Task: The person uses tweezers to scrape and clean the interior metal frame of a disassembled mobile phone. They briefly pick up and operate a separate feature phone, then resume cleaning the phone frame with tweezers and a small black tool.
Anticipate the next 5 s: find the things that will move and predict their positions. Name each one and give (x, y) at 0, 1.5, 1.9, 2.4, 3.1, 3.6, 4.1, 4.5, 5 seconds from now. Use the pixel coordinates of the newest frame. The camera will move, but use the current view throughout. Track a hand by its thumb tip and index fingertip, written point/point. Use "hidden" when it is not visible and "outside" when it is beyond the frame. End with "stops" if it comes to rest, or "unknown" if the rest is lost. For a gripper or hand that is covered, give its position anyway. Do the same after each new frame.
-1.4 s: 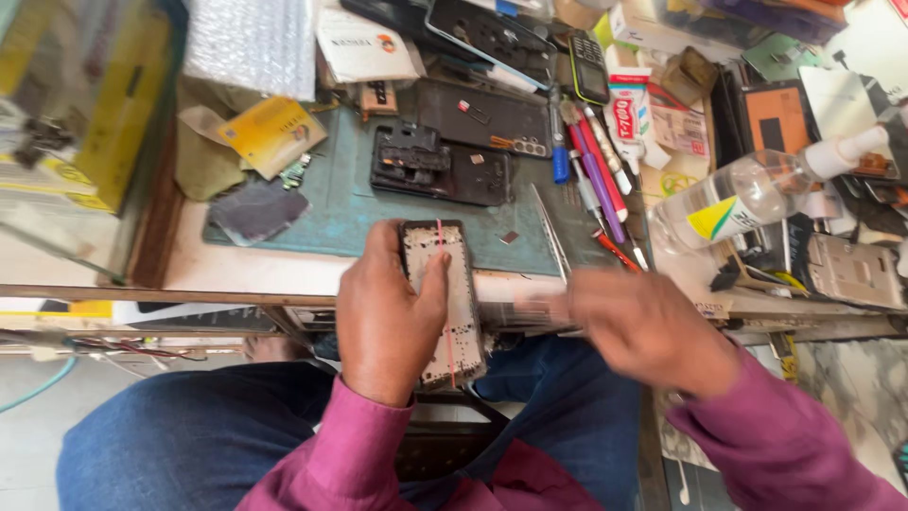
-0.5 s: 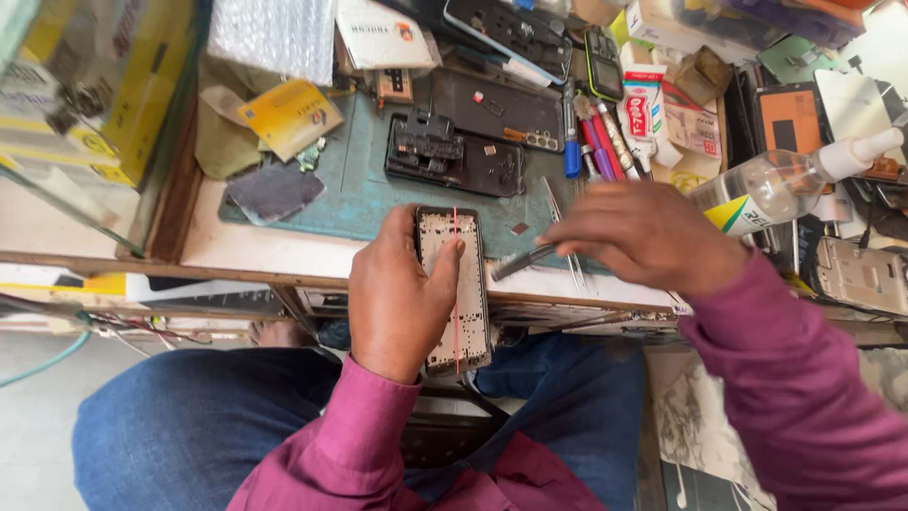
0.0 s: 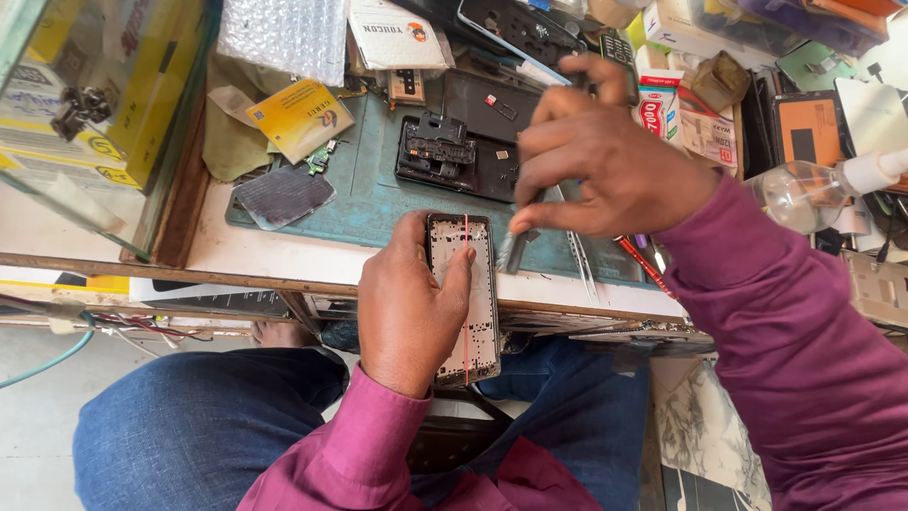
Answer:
small black brush: (522, 231) (520, 256) (527, 232) (521, 242) (513, 255) (505, 268) (542, 279) (571, 288) (617, 411)
left hand: (470, 249)/(438, 223) (466, 250)/(434, 218) (469, 241)/(435, 215) (471, 248)/(441, 223) (462, 240)/(426, 212) (457, 244)/(427, 217) (459, 241)/(428, 213) (457, 238)/(421, 216) (460, 259)/(441, 222)
right hand: (521, 233)/(539, 215) (509, 295)/(535, 269) (512, 266)/(527, 248) (517, 305)/(545, 280) (497, 272)/(526, 247) (481, 310)/(516, 279) (497, 326)/(523, 299) (581, 293)/(590, 275) (547, 410)/(549, 382)

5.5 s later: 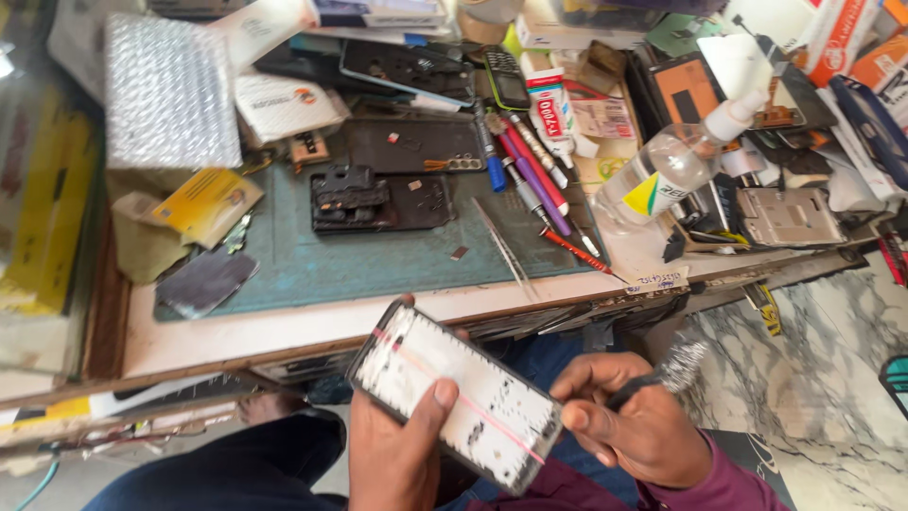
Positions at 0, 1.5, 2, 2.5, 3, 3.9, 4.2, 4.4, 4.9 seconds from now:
phone frame with pink rubber band: (455, 397) (454, 406) (437, 407) (419, 402) (333, 406) (243, 411) (250, 409) (257, 411) (325, 399)
small black brush: (645, 383) (608, 365) (590, 215) (575, 202) stops
metal tweezers: (502, 246) (502, 246) (502, 246) (501, 237) (564, 300) (498, 334) (474, 330) (452, 352) (419, 306)
left hand: (448, 389)/(407, 315) (496, 406)/(493, 363) (492, 405)/(469, 350) (468, 392)/(447, 346) (392, 382)/(375, 337) (291, 375)/(307, 318) (293, 385)/(307, 327) (298, 385)/(303, 337) (364, 380)/(357, 344)
right hand: (577, 410)/(561, 403) (582, 343)/(600, 354) (588, 225)/(578, 193) (510, 263)/(530, 256) (576, 307)/(579, 295) (508, 346)/(492, 320) (490, 339)/(475, 320) (484, 350)/(462, 345) (435, 299)/(431, 289)

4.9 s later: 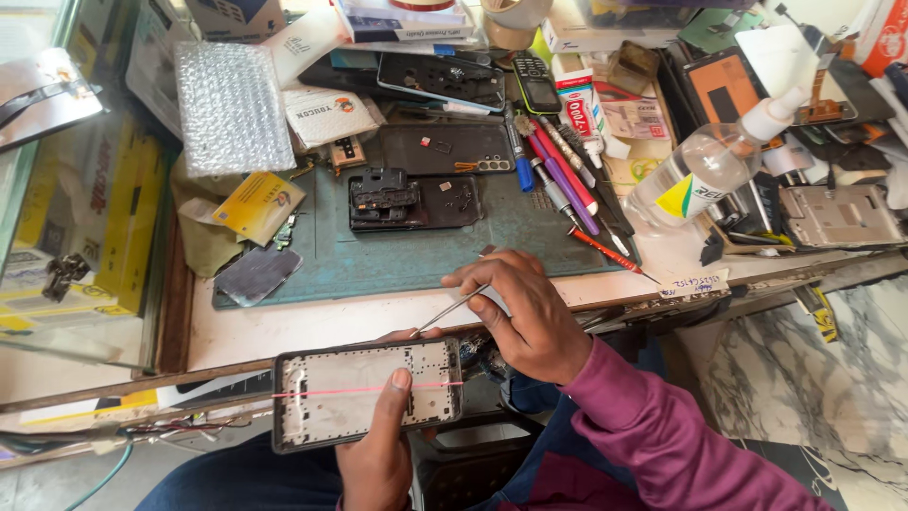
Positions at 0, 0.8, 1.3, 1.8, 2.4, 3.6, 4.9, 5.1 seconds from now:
phone frame with pink rubber band: (367, 392) (418, 379) (430, 382) (433, 391) (443, 396) (459, 398) stops
metal tweezers: (457, 305) (549, 243) (586, 313) (594, 339) (602, 375) (610, 398) (600, 407) (619, 393)
left hand: (404, 375)/(397, 341) (452, 369)/(456, 337) (460, 369)/(461, 337) (455, 382)/(466, 342) (475, 389)/(470, 342) (490, 391)/(500, 355) (496, 393)/(510, 360) (489, 398)/(501, 360)
right hand: (473, 299)/(470, 290) (562, 290)/(559, 256) (572, 335)/(576, 312) (563, 352)/(561, 332) (549, 381)/(547, 365) (547, 390)/(544, 382) (540, 393)/(541, 382) (556, 397)/(565, 376)

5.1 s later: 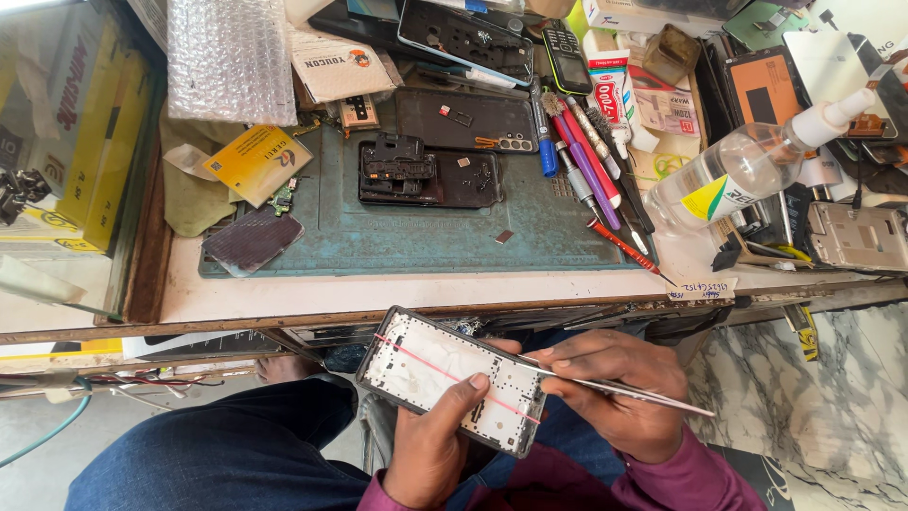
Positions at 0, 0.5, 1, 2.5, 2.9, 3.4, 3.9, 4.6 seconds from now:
phone frame with pink rubber band: (453, 380) (483, 388) (486, 382) (466, 355) (466, 353) (459, 348) stops
metal tweezers: (619, 389) (608, 381) (599, 333) (514, 322) (503, 324) (498, 323) (502, 294) (494, 300)
left hand: (480, 382)/(494, 344) (498, 380)/(508, 348) (497, 367)/(515, 342) (469, 341)/(469, 313) (470, 341)/(471, 315) (463, 334)/(462, 314) stops
right hand: (549, 386)/(561, 366) (555, 369)/(556, 345) (549, 337)/(543, 299) (466, 319)/(475, 305) (457, 316)/(459, 302) (454, 314)/(451, 298) (453, 296)/(467, 295) (447, 295)/(460, 291)

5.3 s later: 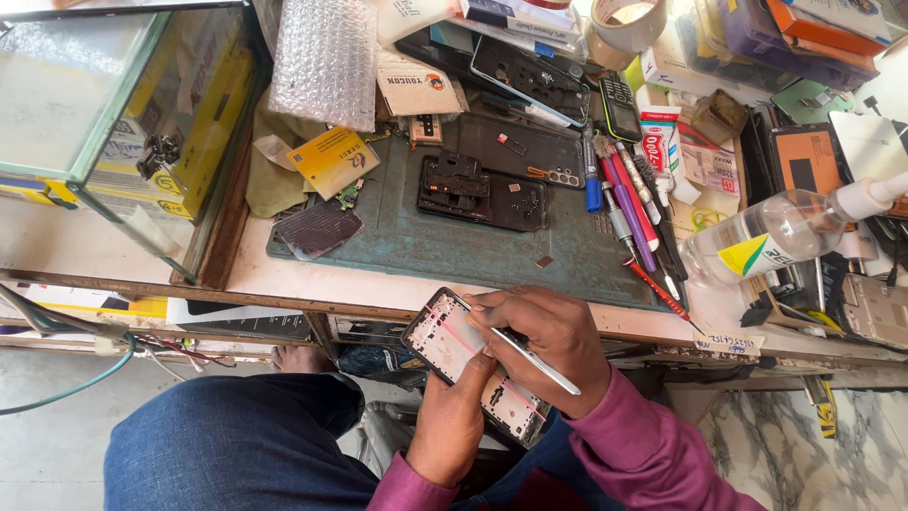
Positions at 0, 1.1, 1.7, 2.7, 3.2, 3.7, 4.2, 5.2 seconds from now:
phone frame with pink rubber band: (478, 366) (485, 369) (480, 368) (479, 372) (482, 373) (476, 380) (478, 420) (521, 441)
metal tweezers: (522, 352) (537, 322) (529, 329) (549, 321) (547, 326) (581, 308) (611, 296) (598, 334)
left hand: (482, 354)/(489, 331) (490, 356)/(492, 336) (487, 353)/(488, 331) (482, 357)/(496, 333) (484, 356)/(494, 336) (479, 361)/(513, 339) (373, 352)/(522, 340) (430, 354)/(550, 345)
right hand: (479, 329)/(483, 317) (486, 318)/(489, 306) (480, 317)/(489, 309) (495, 322)/(502, 311) (492, 321)/(498, 314) (523, 300)/(511, 292) (660, 287)/(534, 299) (570, 339)/(557, 317)

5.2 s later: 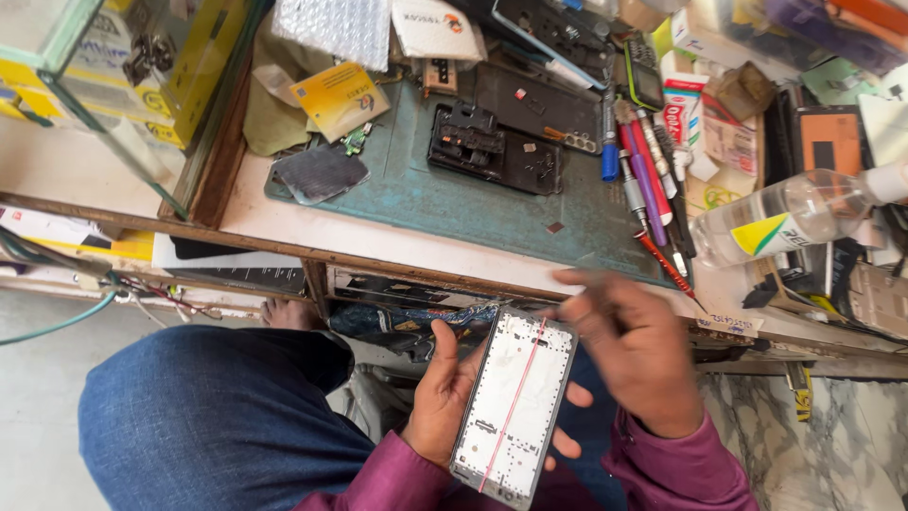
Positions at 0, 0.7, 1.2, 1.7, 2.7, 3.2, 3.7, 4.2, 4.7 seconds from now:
phone frame with pink rubber band: (515, 407) (506, 403) (507, 399) (501, 392) (495, 392) (498, 402) (510, 448) (481, 366) (439, 351)
metal tweezers: (603, 305) (611, 418) (550, 441) (522, 435) (513, 438) (592, 408) (630, 352) (624, 349) (612, 306)
left hand: (429, 316)/(551, 315) (410, 322)/(539, 305) (404, 341)/(520, 332) (390, 340)/(507, 296) (384, 369)/(504, 335) (384, 346)/(526, 328) (415, 327)/(560, 427) (494, 448)/(499, 300) (484, 392)/(447, 308)
right hand: (574, 308)/(561, 286) (550, 391)/(555, 364) (506, 410)/(516, 400) (485, 405)/(499, 402) (475, 407)/(487, 398) (531, 376)/(539, 356) (572, 379)/(574, 353) (574, 353)/(576, 328) (576, 305)/(538, 266)

